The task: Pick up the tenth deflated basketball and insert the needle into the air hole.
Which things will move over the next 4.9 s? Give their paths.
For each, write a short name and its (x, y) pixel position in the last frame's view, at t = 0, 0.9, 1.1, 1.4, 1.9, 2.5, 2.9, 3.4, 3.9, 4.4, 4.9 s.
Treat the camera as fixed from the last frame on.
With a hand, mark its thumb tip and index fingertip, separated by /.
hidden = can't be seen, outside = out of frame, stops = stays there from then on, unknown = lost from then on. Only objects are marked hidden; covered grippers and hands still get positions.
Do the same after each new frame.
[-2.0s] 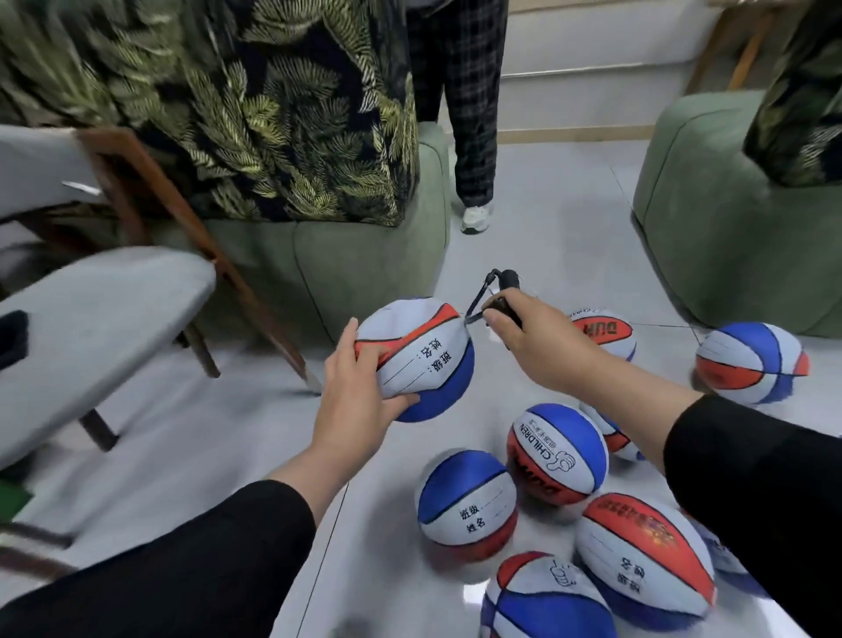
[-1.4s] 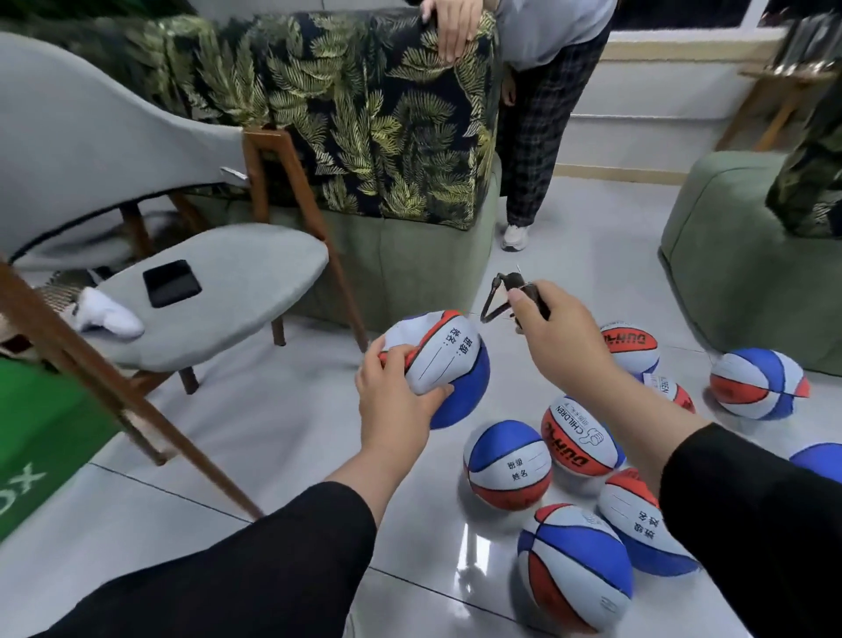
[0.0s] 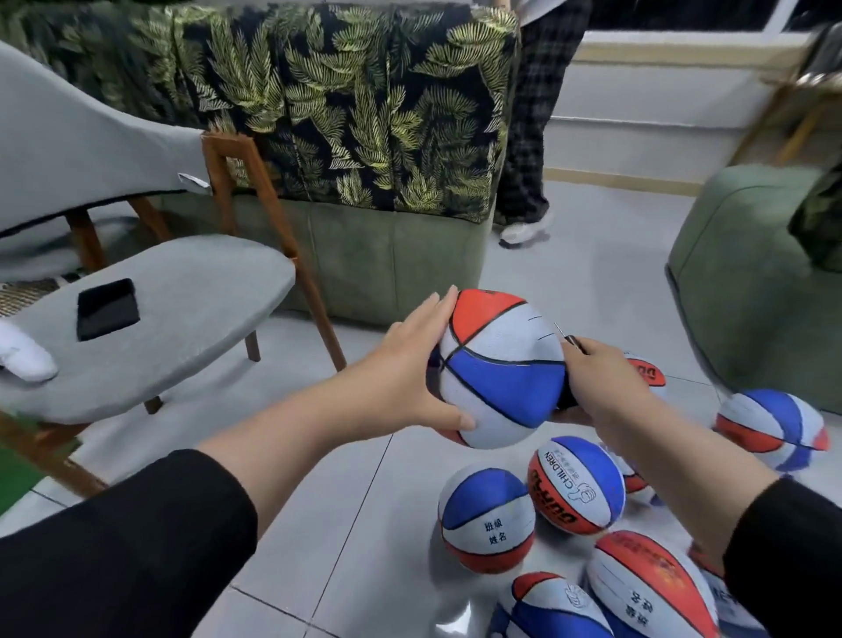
red, white and blue basketball: (496, 368) (509, 347) (506, 338) (522, 332) (526, 345) (485, 323) (489, 331) (514, 316) (518, 307) (480, 328) (483, 366)
black hand pump with hose: (570, 375) (615, 345) (600, 339) (615, 336) (621, 327) (591, 325) (570, 337) (596, 324) (605, 319) (583, 322) (564, 328)
left hand: (480, 428)/(458, 284) (519, 354)/(469, 272) (512, 329)/(455, 262) (528, 338)/(462, 263) (501, 328)/(488, 287) (438, 280)/(446, 296) (444, 299)/(451, 301) (501, 364)/(460, 261) (491, 359)/(478, 267) (492, 319)/(438, 297) (505, 334)/(456, 316)
right hand: (551, 342)/(542, 362) (607, 316)/(598, 342) (582, 320)/(589, 354) (597, 314)/(601, 345) (601, 302)/(596, 336) (574, 302)/(584, 336) (551, 323)/(567, 343) (578, 301)/(586, 330) (586, 293)/(592, 327) (574, 296)/(576, 322) (545, 322)/(562, 346)

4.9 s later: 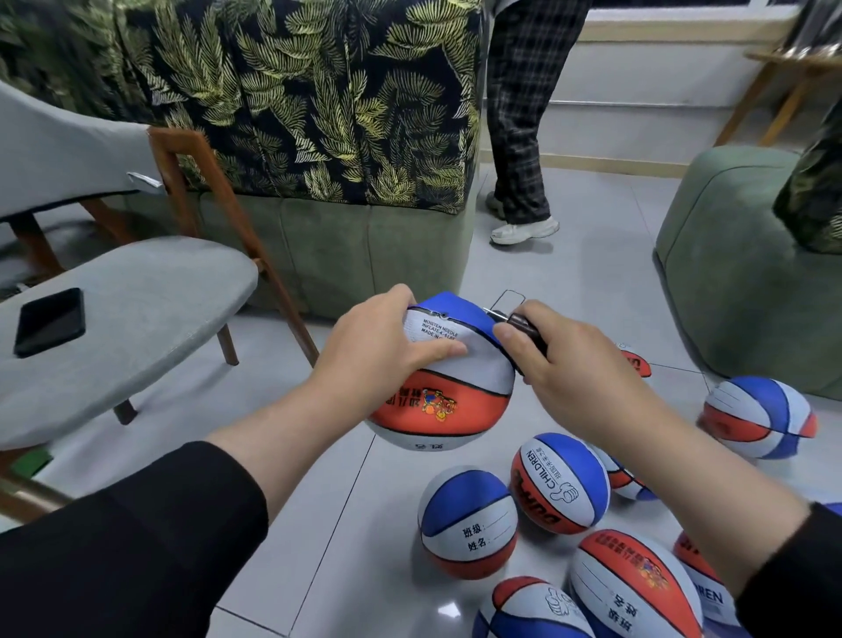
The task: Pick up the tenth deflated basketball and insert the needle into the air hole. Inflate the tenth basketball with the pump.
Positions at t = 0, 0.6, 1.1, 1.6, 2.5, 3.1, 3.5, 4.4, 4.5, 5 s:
red, white and blue basketball: (441, 372) (418, 387) (422, 389) (422, 411) (409, 422) (420, 428) (281, 488) (231, 594) (259, 580) (287, 572)
black hand pump with hose: (522, 330) (501, 353) (502, 356) (497, 385) (483, 375) (474, 364) (447, 398) (389, 567) (386, 578) (406, 578)
left hand: (463, 338)/(411, 320) (454, 359)/(416, 321) (453, 359)/(418, 320) (457, 396)/(437, 364) (443, 399)/(420, 365) (460, 381)/(417, 354) (350, 387)/(305, 382) (320, 515)/(300, 505) (328, 515)/(313, 506) (331, 504)/(332, 512)
right hand: (501, 325)/(522, 349) (477, 346)/(493, 349) (478, 345)/(496, 356) (468, 377)/(498, 385) (471, 366)/(499, 380) (460, 363)/(486, 373) (422, 383)/(443, 379) (389, 533)/(395, 538) (391, 530)/(396, 536) (422, 515)/(426, 530)

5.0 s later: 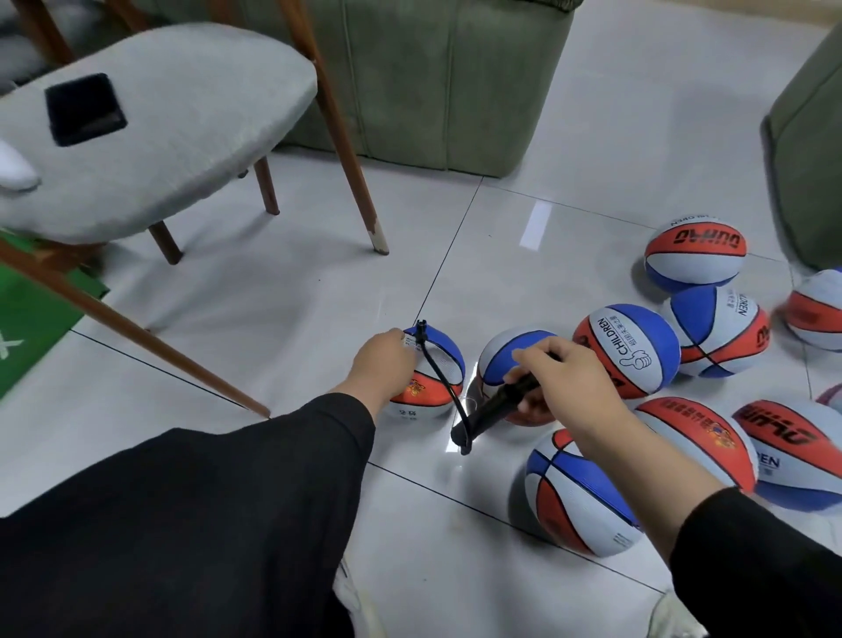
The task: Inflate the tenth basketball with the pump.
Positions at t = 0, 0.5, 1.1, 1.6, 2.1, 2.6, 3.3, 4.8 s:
red, white and blue basketball: (421, 372) (495, 453) stops
black hand pump with hose: (497, 408) (511, 441) (515, 467) (520, 457) (521, 428) (518, 439) (519, 438) (529, 449)
left hand: (402, 345)/(401, 353) (448, 440)/(489, 468) (489, 416)/(503, 429) (503, 408)/(512, 426) (511, 384)/(506, 390) (494, 383)/(484, 377) (504, 376)/(490, 370) (515, 393)/(499, 381)
right hand: (517, 354)/(519, 368) (578, 410)/(563, 419) (561, 484)/(561, 495) (584, 467)/(570, 483) (582, 443)/(569, 471) (586, 483)/(561, 502) (584, 473)/(538, 503) (598, 464)/(546, 494)

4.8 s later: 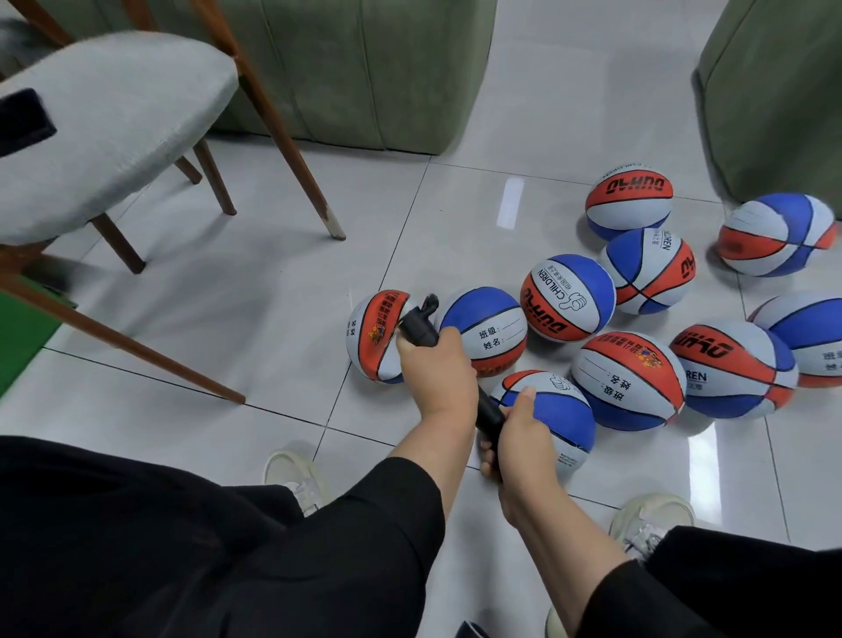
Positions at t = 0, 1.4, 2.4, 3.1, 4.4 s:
black hand pump with hose: (463, 383) (446, 379) (449, 376) (436, 365) (453, 370)
left hand: (444, 334)/(431, 326) (416, 317)/(411, 311) (422, 322)/(416, 314) (403, 301)/(403, 305) (430, 327)/(424, 324)
right hand: (525, 387)/(482, 420) (530, 400)/(483, 432) (524, 392)/(479, 426) (532, 394)/(486, 426) (518, 371)/(472, 411)

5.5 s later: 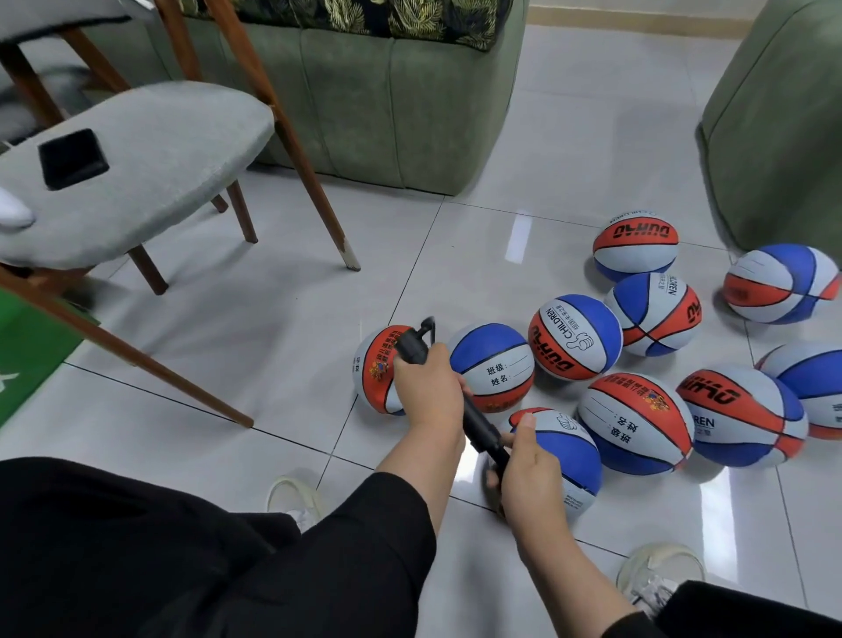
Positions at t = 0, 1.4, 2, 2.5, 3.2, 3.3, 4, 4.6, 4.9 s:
black hand pump with hose: (460, 405) (447, 395) (430, 387) (453, 399) (453, 399) (452, 400) (449, 402) (438, 395) (446, 397)
left hand: (438, 354)/(432, 353) (429, 356)/(425, 356) (394, 326)/(391, 328) (434, 358)/(431, 357) (434, 359)/(431, 359) (434, 362)/(432, 362) (425, 354)/(422, 354) (402, 334)/(401, 337) (414, 344)/(412, 343)
right hand: (530, 417)/(485, 439) (525, 393)/(490, 427) (534, 420)/(496, 440) (520, 396)/(479, 431) (531, 400)/(486, 426) (527, 401)/(482, 426) (533, 412)/(489, 427) (543, 435)/(508, 443) (533, 410)/(495, 427)

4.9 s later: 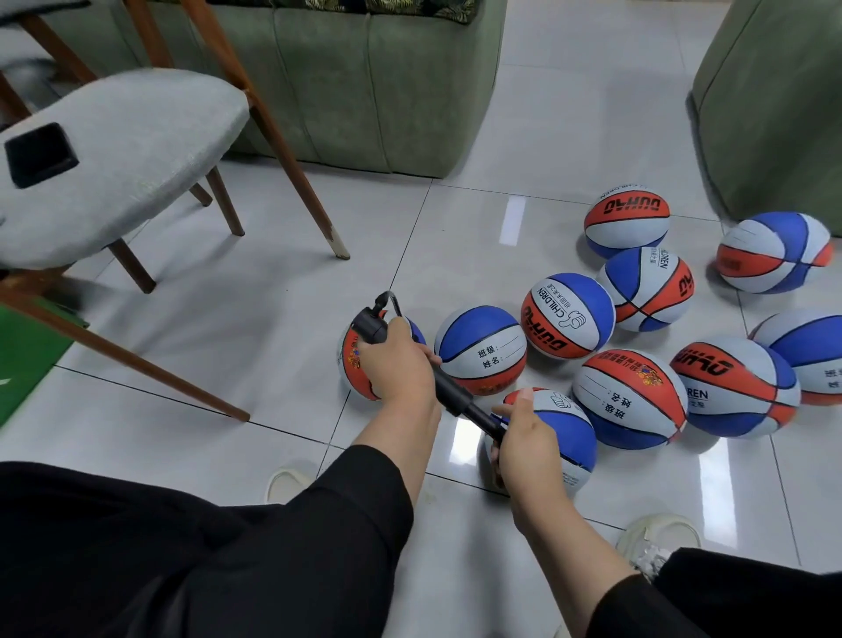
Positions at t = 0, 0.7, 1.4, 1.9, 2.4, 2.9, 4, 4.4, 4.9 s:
left hand: (402, 329)/(400, 328) (402, 319)/(402, 322) (412, 326)/(415, 329) (423, 342)/(418, 340) (401, 324)/(403, 326) (427, 344)/(423, 342) (411, 329)/(408, 328) (427, 335)/(422, 334) (382, 317)/(382, 318)
right hand: (524, 389)/(488, 408) (547, 392)/(503, 413) (533, 383)/(492, 398) (525, 389)/(487, 406) (538, 402)/(504, 424) (527, 388)/(484, 406) (528, 389)/(485, 403) (521, 373)/(480, 394) (556, 406)/(515, 418)

